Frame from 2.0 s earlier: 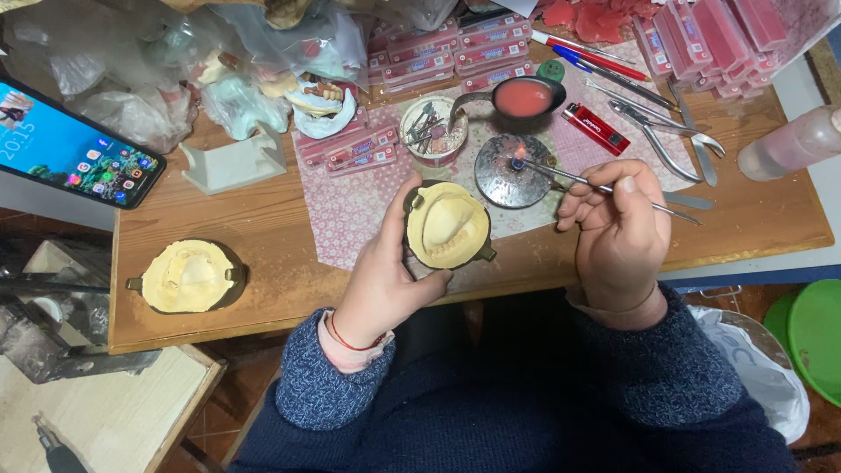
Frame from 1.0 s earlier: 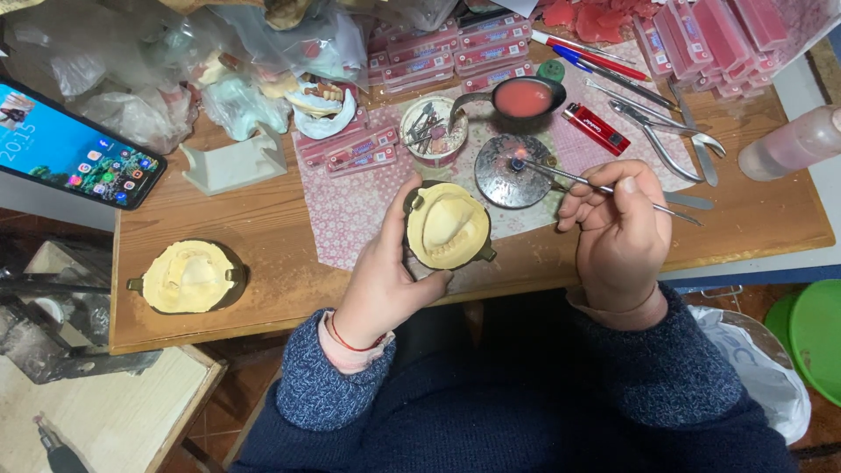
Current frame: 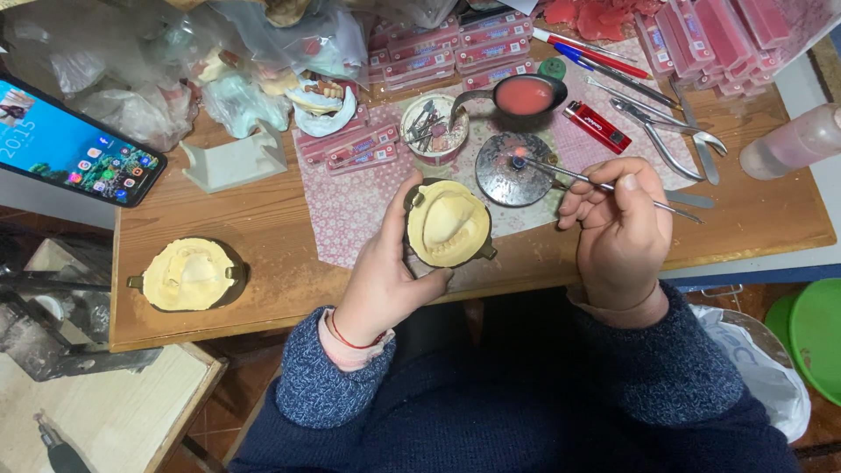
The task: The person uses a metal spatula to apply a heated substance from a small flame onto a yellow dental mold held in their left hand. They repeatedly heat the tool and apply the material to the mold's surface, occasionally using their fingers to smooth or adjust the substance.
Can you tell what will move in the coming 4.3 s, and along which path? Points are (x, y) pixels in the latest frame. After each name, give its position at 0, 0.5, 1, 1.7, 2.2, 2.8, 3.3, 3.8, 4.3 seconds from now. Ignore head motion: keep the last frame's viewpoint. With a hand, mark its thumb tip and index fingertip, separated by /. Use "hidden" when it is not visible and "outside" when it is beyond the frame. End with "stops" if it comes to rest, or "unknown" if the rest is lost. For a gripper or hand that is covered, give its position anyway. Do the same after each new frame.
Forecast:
thin metal wax spatula: (614, 189) (614, 189) (615, 189) (614, 188) (614, 188) (564, 267) (552, 265) (544, 263) (521, 245)
right hand: (631, 177)/(605, 174) (634, 175)/(606, 173) (638, 176)/(605, 173) (640, 175)/(606, 173) (640, 174)/(608, 173) (588, 278)/(560, 259) (562, 270)/(547, 257) (545, 252)/(536, 258) (490, 228)/(503, 248)

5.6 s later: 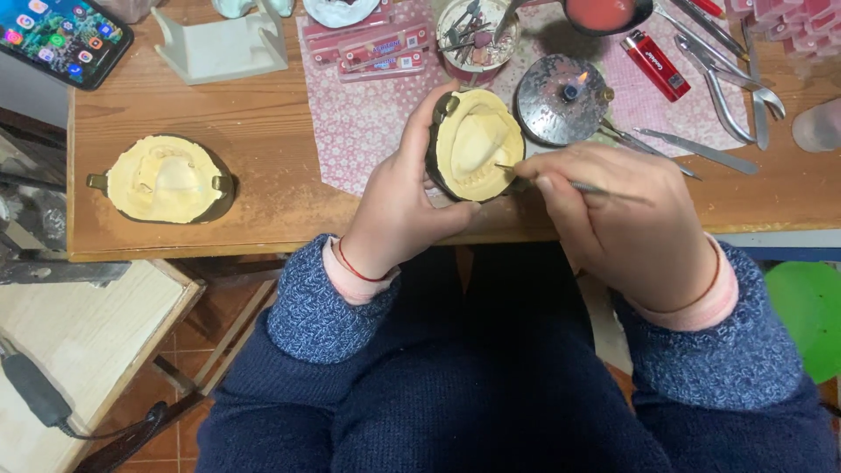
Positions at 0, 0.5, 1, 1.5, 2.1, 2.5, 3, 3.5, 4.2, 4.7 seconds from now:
yellow dental mold in metal flask: (476, 146) (475, 146) (478, 150) (479, 157) (478, 160) (479, 162) (478, 157) stops
thin metal wax spatula: (578, 185) (594, 145) (604, 189) (596, 217) (602, 209) (616, 212) (606, 220) (684, 132) stops
left hand: (472, 204)/(446, 84) (470, 202)/(447, 83) (470, 203)/(453, 88) (466, 204)/(461, 92) (465, 209)/(466, 99) (463, 209)/(470, 104) (462, 211)/(460, 94) stops
right hand: (542, 172)/(525, 165) (549, 141)/(543, 149) (582, 172)/(549, 171) (576, 213)/(540, 197) (589, 207)/(557, 201) (612, 208)/(569, 213) (580, 215)/(556, 211) (681, 115)/(654, 117) (714, 119)/(666, 122) (724, 118)/(670, 122)

